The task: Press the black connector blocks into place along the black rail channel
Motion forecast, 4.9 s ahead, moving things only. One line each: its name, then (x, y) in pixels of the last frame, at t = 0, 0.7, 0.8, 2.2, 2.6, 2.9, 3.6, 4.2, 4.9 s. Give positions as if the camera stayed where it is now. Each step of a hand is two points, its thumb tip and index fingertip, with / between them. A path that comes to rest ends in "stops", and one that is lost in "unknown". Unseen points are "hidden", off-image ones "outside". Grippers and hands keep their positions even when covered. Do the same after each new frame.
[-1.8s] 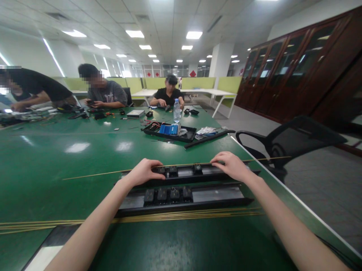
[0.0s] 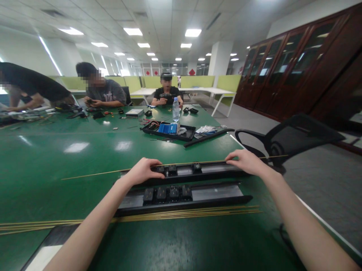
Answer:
right hand: (227, 161)/(226, 162) (233, 160)/(231, 161) (233, 161)/(231, 160) (203, 164)/(200, 164) (202, 163)/(200, 163) (202, 163)/(200, 163) (203, 163)/(199, 162) (203, 163)/(196, 159) (202, 162)/(196, 163)

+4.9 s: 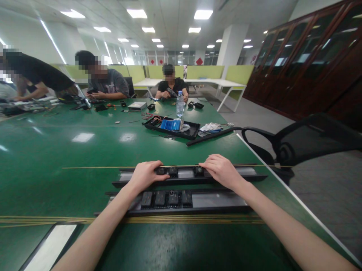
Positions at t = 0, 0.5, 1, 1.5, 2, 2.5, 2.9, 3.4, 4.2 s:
right hand: (206, 166)/(199, 166) (206, 168)/(198, 166) (206, 168)/(199, 165) (206, 167)/(199, 165) (206, 167)/(202, 166) (206, 167)/(204, 167) (208, 167)/(206, 167) (217, 166)/(214, 167) (231, 166)/(227, 166)

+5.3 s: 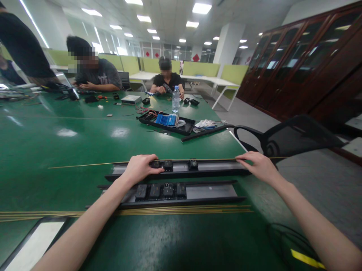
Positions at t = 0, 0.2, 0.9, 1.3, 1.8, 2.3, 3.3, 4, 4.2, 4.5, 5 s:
right hand: (239, 161)/(236, 159) (241, 160)/(238, 159) (228, 155)/(221, 146) (206, 162)/(198, 158) (202, 162)/(193, 159) (202, 162)/(193, 159) (203, 162)/(195, 159) (211, 161)/(204, 159) (214, 161)/(207, 159) (219, 161)/(213, 159) (227, 161)/(219, 158)

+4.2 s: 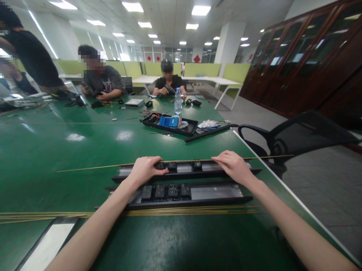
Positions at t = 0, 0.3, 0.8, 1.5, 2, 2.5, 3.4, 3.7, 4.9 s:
right hand: (218, 161)/(211, 159) (223, 161)/(216, 159) (231, 161)/(223, 158) (240, 162)/(231, 157) (243, 162)/(236, 158) (248, 160)/(243, 157) (255, 160)/(248, 157) (258, 156)/(252, 150) (204, 162)/(198, 161)

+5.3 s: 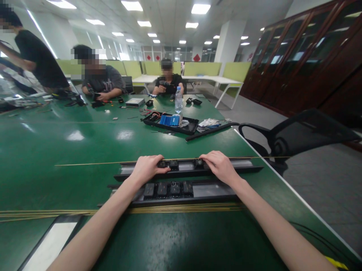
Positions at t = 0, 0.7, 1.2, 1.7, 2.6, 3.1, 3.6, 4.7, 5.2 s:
right hand: (205, 159)/(199, 159) (206, 159)/(199, 159) (206, 160)/(199, 159) (205, 159)/(200, 159) (208, 159)/(203, 159) (213, 159)/(208, 158) (217, 158)/(211, 158) (227, 158)/(222, 158) (231, 158)/(226, 157)

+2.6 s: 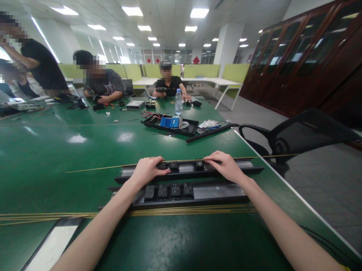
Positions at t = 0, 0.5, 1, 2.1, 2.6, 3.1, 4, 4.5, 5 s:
right hand: (208, 161)/(203, 160) (213, 160)/(208, 160) (217, 160)/(212, 160) (227, 160)/(222, 159) (231, 160)/(226, 159) (237, 159)/(232, 158) (248, 159)/(244, 158) (254, 158)/(250, 157) (261, 157)/(258, 157)

